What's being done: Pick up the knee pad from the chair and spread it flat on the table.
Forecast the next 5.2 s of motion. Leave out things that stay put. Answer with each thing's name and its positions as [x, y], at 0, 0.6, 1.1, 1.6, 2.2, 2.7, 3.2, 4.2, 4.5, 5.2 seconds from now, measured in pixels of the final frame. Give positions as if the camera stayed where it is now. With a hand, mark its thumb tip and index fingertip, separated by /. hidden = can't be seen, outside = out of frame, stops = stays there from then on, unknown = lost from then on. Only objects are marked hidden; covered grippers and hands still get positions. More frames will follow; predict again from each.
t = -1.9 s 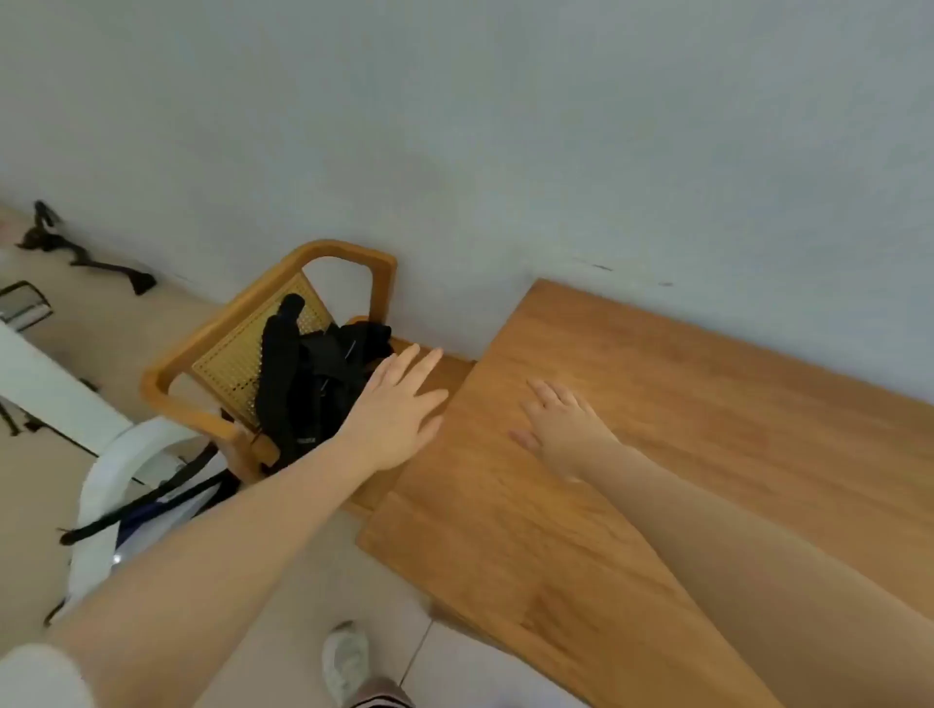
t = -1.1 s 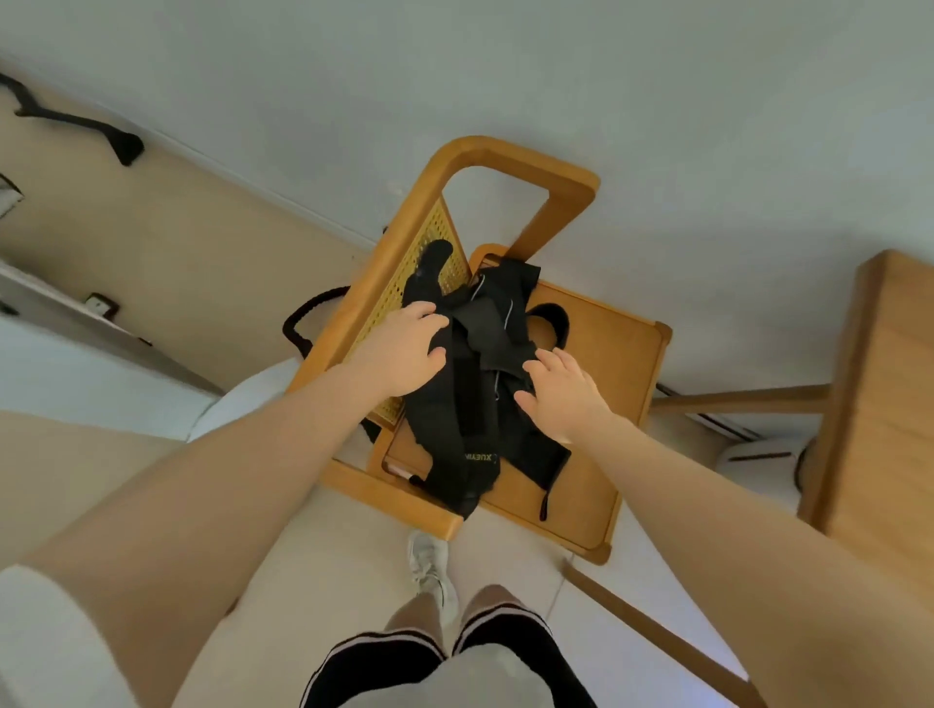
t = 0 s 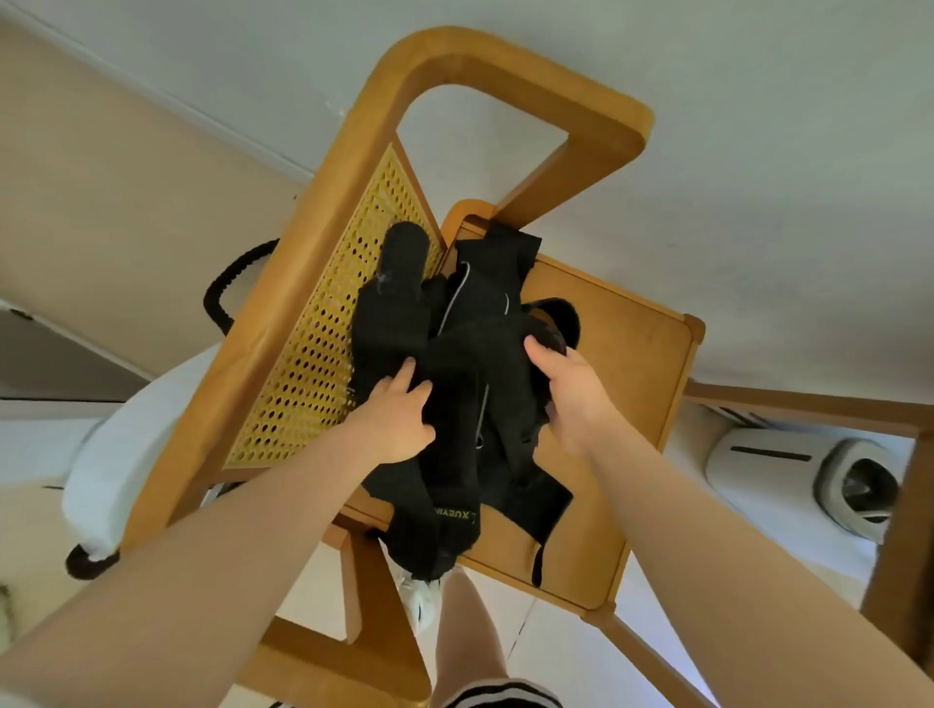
black knee wrap with yellow XUEYING logo: [474, 387] [686, 345] [816, 459] hidden hidden outside outside outside stops
left hand: [429, 423]/[427, 373] [580, 384]/[542, 372] [805, 284]/[824, 236] unknown
right hand: [521, 337]/[515, 332] [869, 209]/[884, 202] [746, 553]/[712, 471] unknown

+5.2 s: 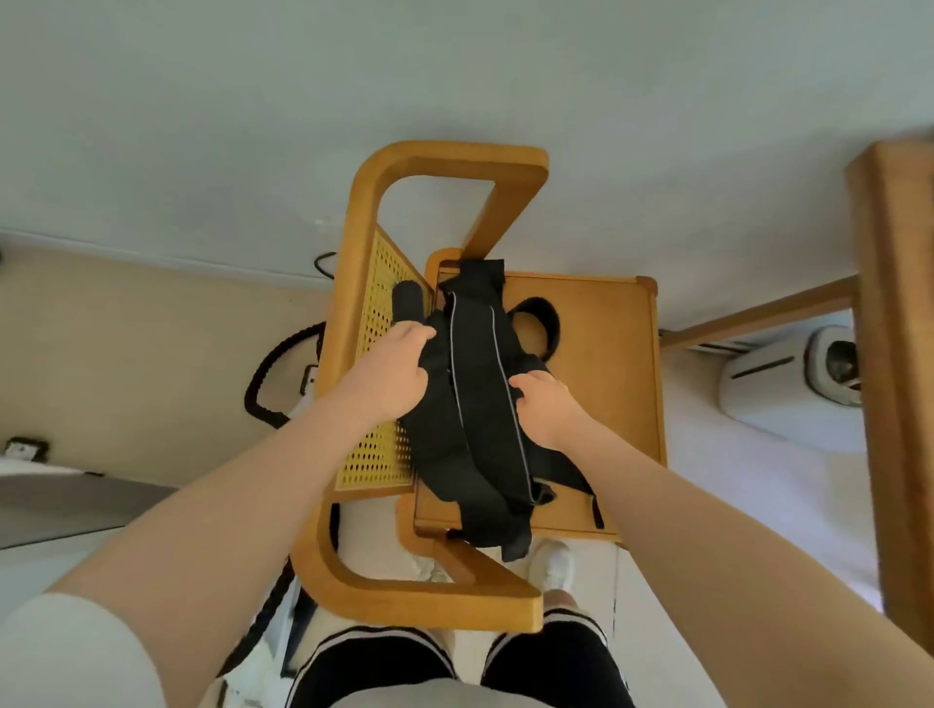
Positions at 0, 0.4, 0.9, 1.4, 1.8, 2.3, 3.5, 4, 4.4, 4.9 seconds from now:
black knee wrap with white edging: [485, 394] [485, 394] [509, 374] [555, 310] [632, 324] [530, 453] hidden hidden outside outside
left hand: [415, 363]/[432, 321] [422, 406]/[461, 369] [426, 416]/[444, 378] [457, 308]/[479, 347] [476, 301]/[483, 366] [515, 321]/[500, 232] unknown
right hand: [521, 396]/[512, 373] [492, 381]/[507, 357] [519, 336]/[506, 336] [583, 269]/[575, 265] [662, 281]/[647, 262] [595, 335]/[542, 349] unknown

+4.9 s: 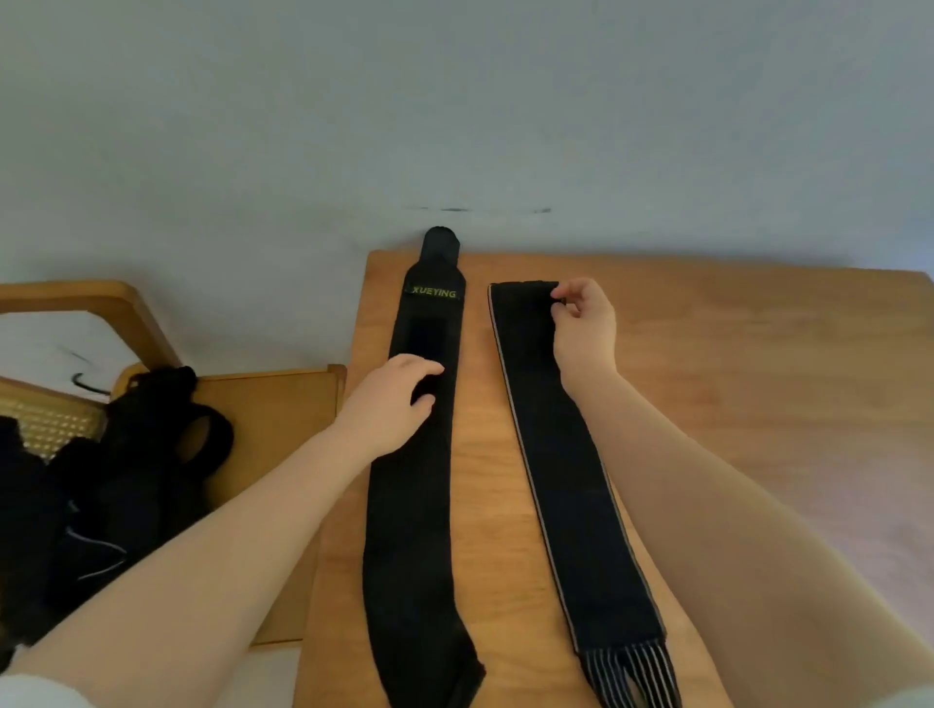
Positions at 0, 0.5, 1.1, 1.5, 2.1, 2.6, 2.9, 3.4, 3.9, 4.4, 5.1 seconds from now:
black knee wrap with white edging: [562, 474] [565, 464] [526, 450] stops
black knee wrap with yellow XUEYING logo: [22, 533] [22, 533] [22, 533] [22, 533] [22, 533] [22, 533] [5, 528] outside outside outside outside
black knee wrap with white edging: [95, 547] [95, 547] [95, 547] [95, 547] [95, 547] [95, 547] [95, 547] [95, 547] [95, 547] [95, 547] [107, 491]
left hand: [436, 392]/[445, 355] [462, 451]/[451, 358] [457, 485]/[447, 377] [134, 500]/[113, 426] outside outside outside outside outside outside outside
right hand: [563, 307]/[551, 288] [522, 366]/[532, 314] [480, 404]/[506, 355] [159, 456]/[163, 432] [35, 531]/[51, 530] [28, 543]/[39, 540] [22, 527]/[74, 482] outside outside outside [46, 543]/[51, 523]

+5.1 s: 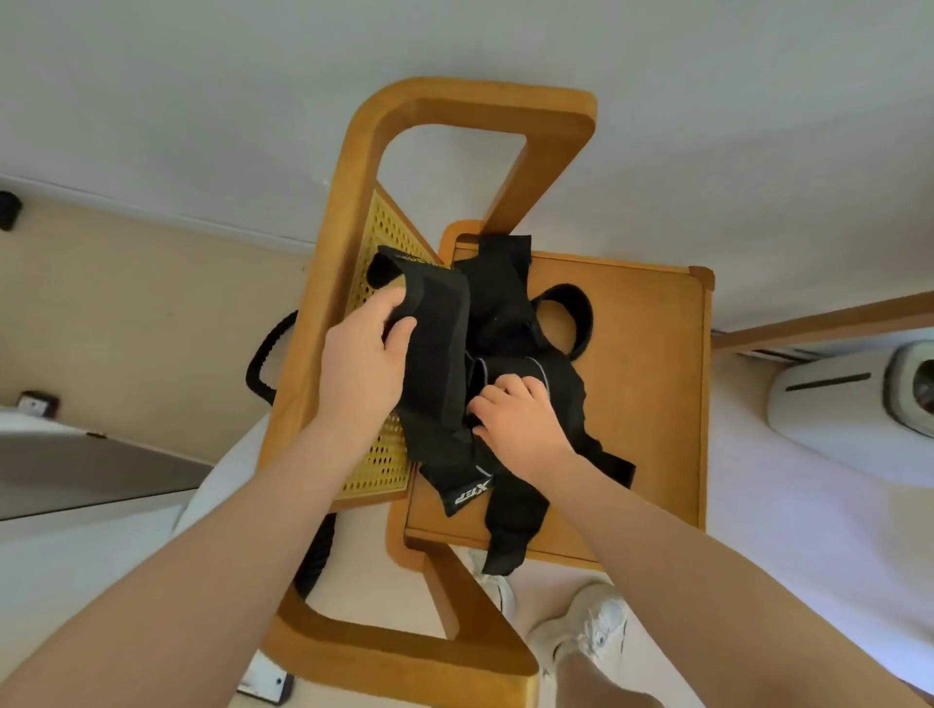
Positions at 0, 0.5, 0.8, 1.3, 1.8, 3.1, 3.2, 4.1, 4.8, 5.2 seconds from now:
black knee wrap with yellow XUEYING logo: [432, 350] [437, 355] [456, 360] outside hidden outside outside outside outside outside
black knee wrap with white edging: [514, 372] [565, 381] [524, 364] [515, 367] [507, 369] stops
left hand: [407, 316]/[404, 285] [410, 318]/[404, 286] [428, 326]/[419, 291] outside unknown
right hand: [471, 419]/[462, 395] [601, 367]/[597, 362] [549, 395]/[543, 353] outside/[832, 272] unknown

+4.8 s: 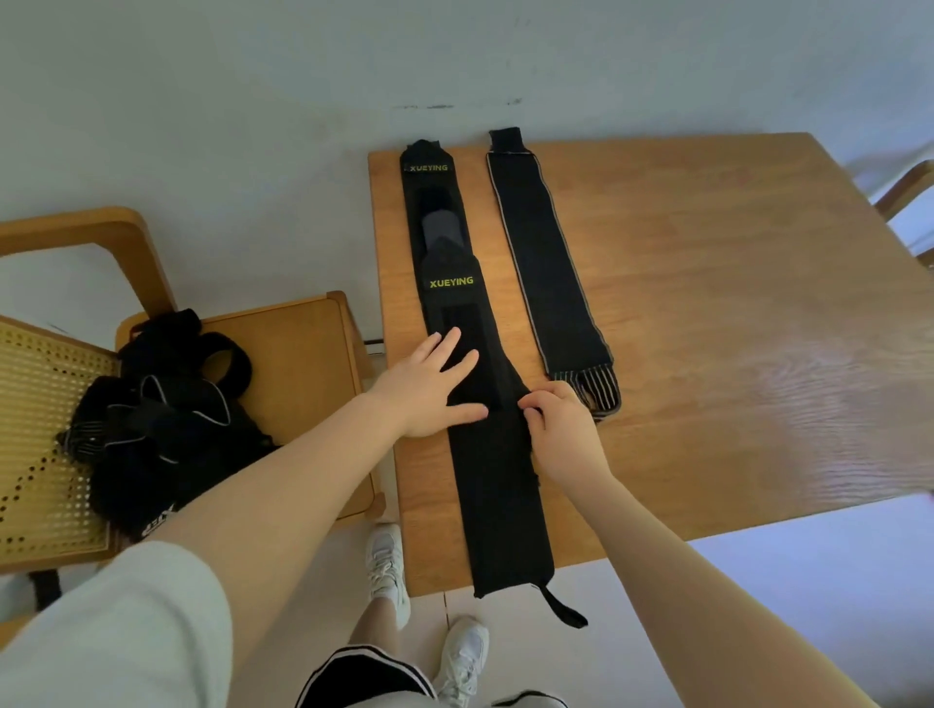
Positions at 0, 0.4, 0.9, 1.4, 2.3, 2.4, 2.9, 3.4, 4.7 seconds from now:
black knee wrap with yellow XUEYING logo: [486, 431] [470, 435] [482, 405] stops
black knee wrap with white edging: [163, 413] [163, 413] [163, 413] [163, 413] [163, 413] [163, 413] [147, 408] [128, 387] outside
left hand: [485, 410]/[477, 345] [486, 402]/[474, 340] [506, 409]/[472, 334] [269, 434]/[256, 385] [96, 416]/[99, 377] [109, 416]/[114, 378] [106, 400]/[109, 382] outside/[5, 371] outside
right hand: [528, 402]/[521, 389] [503, 418]/[506, 411] [504, 425]/[518, 391] [321, 414]/[321, 365] [161, 400]/[210, 365] [165, 407]/[222, 377] [130, 375]/[149, 361] [179, 366]/[173, 358] outside

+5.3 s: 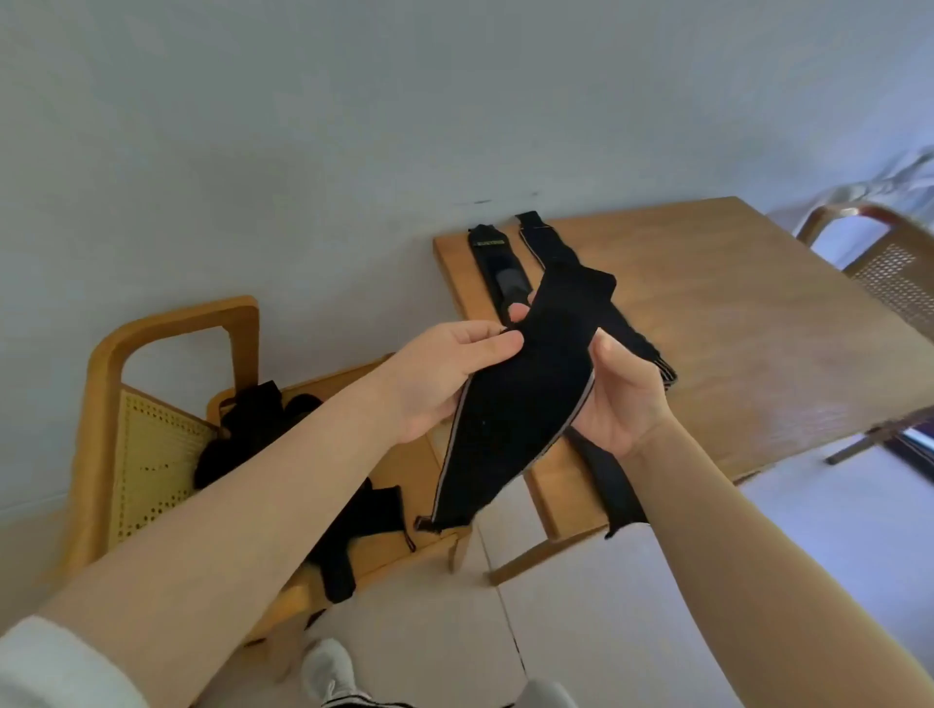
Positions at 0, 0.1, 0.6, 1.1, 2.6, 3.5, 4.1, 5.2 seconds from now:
black knee wrap with white edging: [518, 401] [598, 463] [826, 472] [724, 331] [651, 362] [676, 407] [824, 390] [637, 375]
left hand: [520, 339]/[542, 348] [610, 368]/[628, 377] [773, 342]/[786, 355] [611, 293]/[600, 281] [592, 321]/[560, 273] [588, 311]/[587, 302] [810, 400]/[799, 393] [601, 306]/[563, 265]
right hand: [567, 326]/[515, 299] [645, 354]/[598, 321] [784, 347]/[774, 342] [703, 235]/[686, 231] [578, 291]/[579, 276] [674, 318]/[659, 318] [843, 284]/[838, 286] [594, 287]/[589, 293]

